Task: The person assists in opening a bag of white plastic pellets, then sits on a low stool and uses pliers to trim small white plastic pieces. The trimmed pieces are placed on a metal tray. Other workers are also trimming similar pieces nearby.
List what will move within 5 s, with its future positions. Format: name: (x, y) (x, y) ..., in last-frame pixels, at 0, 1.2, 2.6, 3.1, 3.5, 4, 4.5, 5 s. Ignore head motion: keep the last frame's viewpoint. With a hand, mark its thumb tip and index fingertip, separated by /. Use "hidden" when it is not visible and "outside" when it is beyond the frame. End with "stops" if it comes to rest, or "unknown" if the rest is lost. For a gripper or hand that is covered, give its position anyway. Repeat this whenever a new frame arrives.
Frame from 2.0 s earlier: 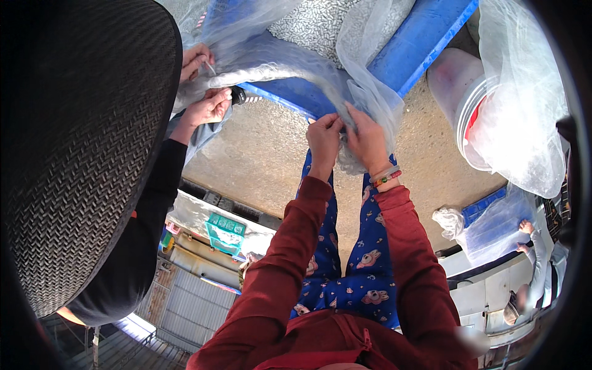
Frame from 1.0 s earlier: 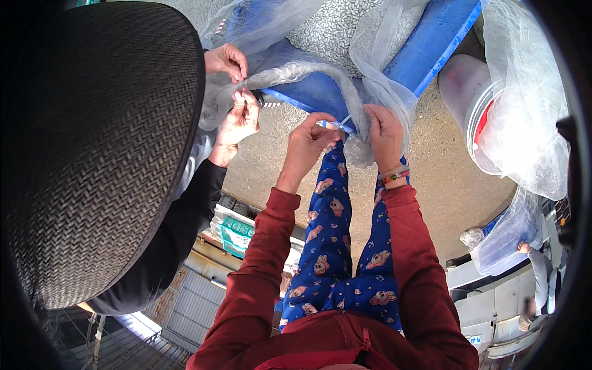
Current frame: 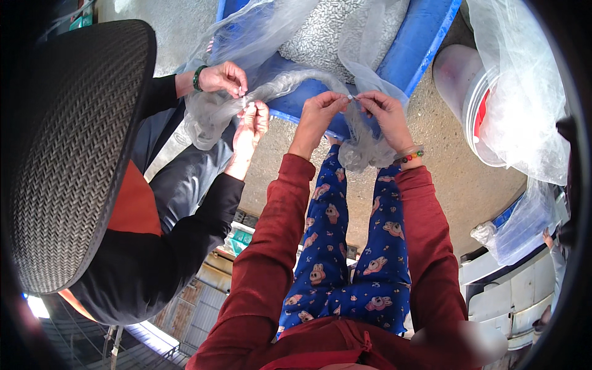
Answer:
white zip tie: (350, 98) (345, 117) (346, 119) (346, 116) (346, 118) (337, 124) (334, 133) (326, 136)
left hand: (345, 101)/(347, 101) (342, 118)/(343, 119) (342, 122)/(342, 119) (342, 120)/(341, 116) (345, 122)/(343, 118) (345, 133)/(335, 133) (336, 135)/(337, 148) (313, 150)/(315, 166)
right hand: (361, 102)/(356, 100) (353, 120)/(354, 122) (354, 118)/(356, 117) (357, 120)/(353, 115) (354, 122)/(353, 119) (346, 124)/(344, 120) (342, 138)/(339, 133) (340, 125)/(336, 120)

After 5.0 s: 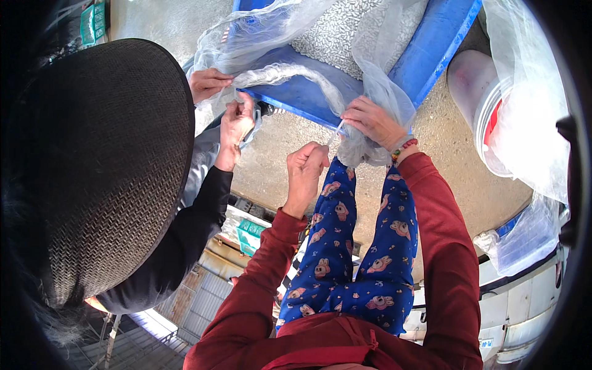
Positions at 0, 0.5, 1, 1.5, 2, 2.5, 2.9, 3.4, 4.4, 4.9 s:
white mesh net: (372, 74) (372, 79) (371, 79) (374, 79) (373, 81) (370, 77) (375, 82) (372, 82) (373, 82) (374, 87)
white zip tie: (335, 134) (337, 113) (337, 137) (335, 136) (339, 141) (333, 134) (336, 135) (331, 126) (345, 141) (380, 117)
left hand: (321, 148)/(322, 164) (316, 107)/(319, 121) (319, 141)/(323, 156) (311, 136)/(315, 151) (330, 145)/(330, 158) (314, 136)/(319, 149) (313, 139)/(317, 153) (330, 132)/(324, 138) (341, 153)/(342, 146) (350, 118)/(356, 111)
right hand: (350, 124)/(347, 118) (345, 125)/(342, 106) (340, 129)/(339, 128) (342, 135)/(338, 125) (348, 136)/(340, 129) (344, 130)/(340, 126) (350, 128)/(344, 120) (336, 131)/(336, 111) (348, 135)/(345, 127) (374, 114)/(366, 114)

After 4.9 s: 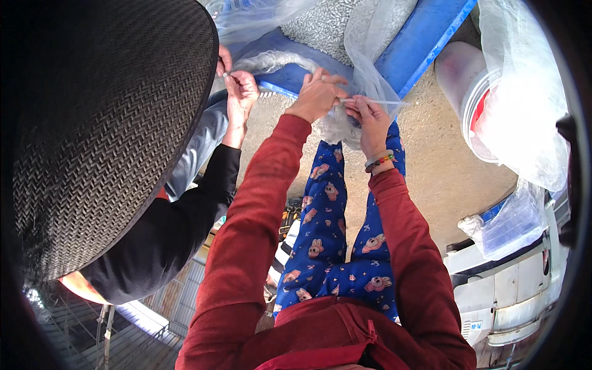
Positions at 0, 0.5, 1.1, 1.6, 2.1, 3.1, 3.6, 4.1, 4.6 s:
white zip tie: (368, 101) (373, 94) (368, 125) (360, 129) (366, 127) (348, 123) (336, 122) (343, 81) (348, 78)
left hand: (338, 101)/(345, 94) (342, 110)/(343, 104) (347, 116)/(353, 129) (361, 115)/(365, 122) (367, 113)/(371, 117) (348, 131)/(354, 139) (327, 134)/(325, 133) (343, 76)/(348, 77) (347, 69)/(353, 73)
right hand: (362, 98)/(354, 98) (382, 92)/(375, 90) (368, 131)/(361, 128) (357, 139)/(353, 138) (364, 136)/(360, 135) (351, 116)/(350, 110) (347, 120)/(347, 108) (341, 109)/(346, 99) (346, 105)/(349, 99)

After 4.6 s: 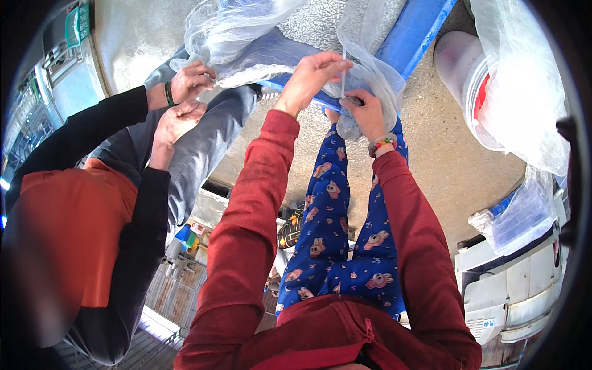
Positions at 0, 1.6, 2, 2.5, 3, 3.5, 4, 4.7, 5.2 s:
white mesh net: (365, 63) (354, 61) (352, 57) (350, 59) (357, 59) (361, 65) (357, 67) (357, 68) (347, 74)
white zip tie: (343, 74) (356, 105) (347, 104) (317, 112) (328, 127) (328, 129) (332, 117) (337, 100) (338, 109)
left hand: (341, 64)/(347, 68) (349, 116)/(355, 118) (343, 108)/(346, 108) (297, 112)/(312, 107) (332, 108)/(340, 116) (307, 127)/(315, 140) (317, 108)/(315, 108) (311, 117)/(304, 113) (307, 126)/(304, 118)
right hand: (344, 102)/(347, 95) (343, 119)/(342, 106) (330, 105)/(332, 99) (328, 126)/(323, 114) (331, 138)/(329, 135) (327, 142)/(327, 138) (350, 123)/(342, 127) (341, 114)/(341, 113) (339, 121)/(338, 120)

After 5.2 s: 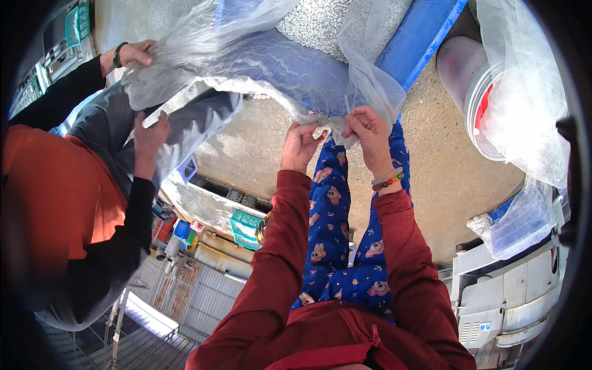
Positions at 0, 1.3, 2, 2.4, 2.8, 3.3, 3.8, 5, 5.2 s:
white mesh net: (361, 68) (364, 70) (356, 49) (347, 35) (337, 4) (341, 100) stops
white zip tie: (348, 105) (322, 151) hidden hidden hidden hidden hidden hidden hidden
left hand: (312, 123)/(308, 114) (328, 138)/(333, 140) (348, 142)/(351, 141) (342, 143)/(344, 141) (357, 124)/(355, 126) (336, 213)/(332, 204) (368, 231)/(367, 212) (504, 241)/(512, 236) (491, 261)/(496, 256)
right hand: (349, 118)/(348, 117) (343, 157)/(335, 140) (356, 102)/(355, 93) (357, 116)/(353, 107) (358, 117)/(351, 103) (439, 109)/(432, 93) (483, 246)/(481, 239) (430, 267)/(429, 263) (416, 273)/(415, 269)

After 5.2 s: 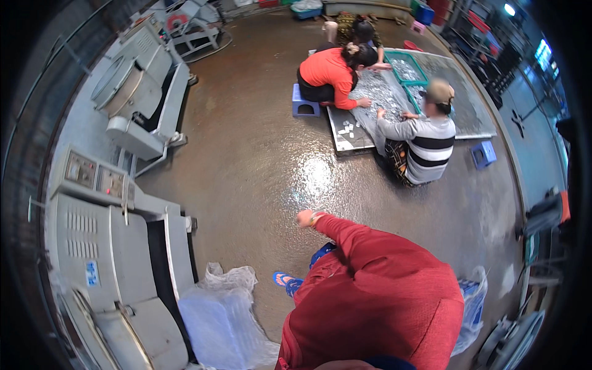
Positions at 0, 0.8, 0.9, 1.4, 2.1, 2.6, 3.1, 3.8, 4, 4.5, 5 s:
metal scissors: hidden hidden hidden hidden hidden hidden hidden (358, 155) (351, 158) (325, 139) (316, 143)
small ridged silver-white piece: hidden hidden hidden hidden hidden hidden hidden (341, 133) (341, 133) (341, 133) (349, 145)
left hand: (266, 324)/(258, 326) (217, 272)/(216, 270) (213, 271)/(212, 270) (220, 198)/(222, 198) (268, 173)/(274, 171) (275, 141)/(275, 141) (261, 130)/(270, 133) (309, 152)/(312, 153) (317, 147)/(319, 148) (327, 139)/(328, 141) (314, 142)/(315, 145)
right hand: (301, 225)/(300, 222) (326, 243)/(326, 239) (322, 209)/(325, 208) (249, 167)/(252, 151) (314, 214)/(320, 223) (291, 159)/(294, 161) (291, 151)/(301, 153) (354, 151)/(363, 155) (346, 155)/(349, 163) (335, 144)/(336, 144) (346, 146)/(351, 146)

